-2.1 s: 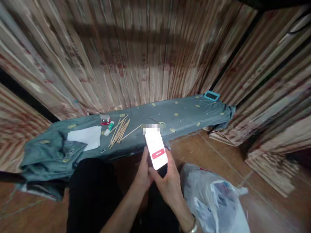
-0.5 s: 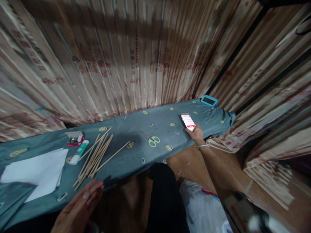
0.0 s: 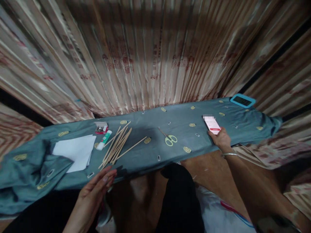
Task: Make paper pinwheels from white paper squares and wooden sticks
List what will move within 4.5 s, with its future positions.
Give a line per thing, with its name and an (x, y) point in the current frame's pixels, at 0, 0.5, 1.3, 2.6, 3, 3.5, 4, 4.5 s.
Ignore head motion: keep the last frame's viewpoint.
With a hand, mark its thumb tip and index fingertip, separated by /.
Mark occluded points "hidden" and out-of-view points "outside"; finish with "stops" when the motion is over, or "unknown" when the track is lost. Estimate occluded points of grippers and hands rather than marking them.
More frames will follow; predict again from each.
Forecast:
white paper square: (76, 151) (76, 151) (76, 152) (75, 153) (98, 129) (135, 145) stops
wooden stick: (132, 148) (132, 148) (117, 150) (121, 144) stops
left hand: (112, 176)/(111, 168) (122, 145)/(121, 137) (89, 174)/(90, 158) (53, 160)/(51, 159) (80, 146)/(81, 145) (142, 162)/(144, 156) (135, 149)/(136, 152) (133, 152)/(134, 154)
right hand: (208, 129)/(220, 127) (179, 139)/(179, 132) (116, 146)/(115, 140) (116, 153)/(114, 142) (129, 146)/(131, 134) (149, 158)/(147, 149) (150, 156)/(148, 148) (150, 161)/(144, 149)

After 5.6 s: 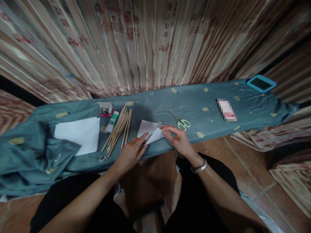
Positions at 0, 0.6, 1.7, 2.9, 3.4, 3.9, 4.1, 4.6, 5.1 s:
white paper square: (152, 132) (145, 131) (147, 130) (149, 132) (147, 133) (146, 133) (148, 133) (149, 132) (158, 136)
left hand: (146, 146)/(149, 134) (147, 153)/(151, 141) (147, 155)/(148, 140) (134, 166)/(140, 152) (133, 166)/(140, 153) (135, 151)/(134, 135) (136, 149)/(136, 133) (142, 152)/(144, 138) (147, 153)/(149, 139)
right hand: (163, 132)/(160, 132) (150, 123)/(147, 124) (147, 135)/(151, 121) (173, 125)/(169, 117) (151, 130)/(152, 125) (152, 133)/(152, 120) (152, 133)/(151, 119) (159, 135)/(157, 135) (171, 144)/(165, 145)

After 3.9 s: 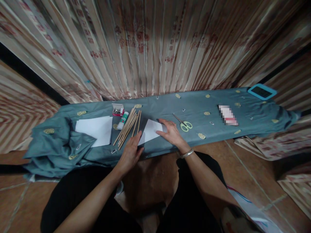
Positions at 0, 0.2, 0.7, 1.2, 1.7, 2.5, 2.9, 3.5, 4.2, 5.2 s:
white paper square: (152, 131) (154, 131) (155, 130) (162, 134) (164, 131) (161, 138) (158, 133) stops
left hand: (142, 147)/(142, 132) (143, 144)/(144, 130) (148, 146)/(150, 134) (153, 148)/(154, 137) (158, 146)/(158, 136) (150, 142)/(153, 143) (150, 143)/(154, 137) (157, 147)/(164, 137) (160, 152)/(161, 137) (159, 152)/(160, 138)
right hand: (157, 131)/(157, 120) (157, 131)/(157, 119) (163, 132)/(161, 133) (174, 142)/(169, 142) (171, 140)/(166, 135) (170, 145)/(164, 142) (170, 141)/(167, 139) (168, 133)/(168, 129) (167, 132)/(168, 127) (165, 135)/(169, 124)

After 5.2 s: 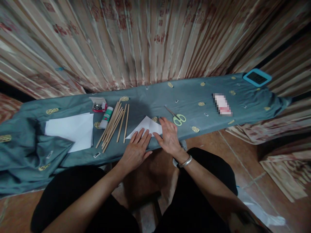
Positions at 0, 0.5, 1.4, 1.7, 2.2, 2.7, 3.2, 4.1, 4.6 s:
white paper square: (147, 128) (148, 130) (149, 130) (147, 129) (148, 135) (150, 128) (143, 124) (137, 117) (148, 129)
green-handled scissors: (176, 116) (176, 116) (176, 116) (176, 116) (176, 116) (176, 116) (175, 117) (170, 125) (175, 116)
left hand: (151, 150)/(151, 135) (135, 157)/(136, 141) (136, 151)/(132, 134) (130, 142)/(126, 127) (142, 139)/(141, 138) (143, 135)/(142, 133) (133, 128)/(131, 126) (128, 123)/(126, 121) (140, 131)/(138, 130)
right hand: (155, 132)/(160, 119) (169, 130)/(171, 121) (165, 133)/(164, 131) (165, 134)/(164, 134) (169, 128)/(167, 128) (174, 124)/(170, 119) (175, 120)/(175, 117) (170, 124)/(164, 126) (167, 119)/(168, 115)

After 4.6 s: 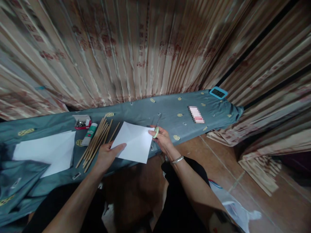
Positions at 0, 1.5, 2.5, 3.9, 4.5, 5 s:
white paper square: (133, 142) (108, 120) (115, 121) (116, 122) (119, 124) (121, 125)
green-handled scissors: (157, 128) (137, 152) (137, 151) (135, 150) stops
left hand: (126, 144)/(124, 143) (102, 126)/(99, 123) (109, 127)/(105, 124) (110, 128)/(106, 125) (112, 129)/(109, 125) (114, 130)/(110, 127)
right hand: (149, 131)/(151, 127) (133, 161)/(130, 155) (132, 160)/(129, 155) (130, 159)/(129, 153) (128, 159)/(134, 152) (129, 158)/(133, 153)

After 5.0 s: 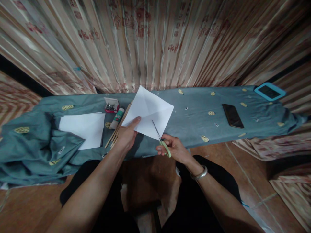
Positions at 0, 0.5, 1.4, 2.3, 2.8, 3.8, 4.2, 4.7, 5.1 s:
white paper square: (149, 113) (150, 115) (150, 115) (142, 114) (158, 139) (148, 120) (134, 110) (140, 112) (140, 112)
green-handled scissors: (162, 141) (163, 141) (162, 142) (183, 135) (181, 128) (169, 129) (160, 147) (155, 148) (155, 148)
left hand: (142, 118)/(138, 114) (143, 119)/(138, 113) (143, 119)/(139, 114) (135, 118)/(131, 114) (154, 134)/(150, 130) (152, 128)/(145, 120) (140, 118)/(134, 111) (145, 120)/(139, 115) (145, 121)/(140, 115)
right hand: (155, 150)/(158, 145) (155, 149)/(155, 142) (154, 150)/(157, 145) (179, 139)/(173, 137) (172, 137)/(172, 129) (158, 136)/(161, 131) (153, 150)/(151, 151) (147, 153)/(147, 155) (147, 152)/(147, 155)

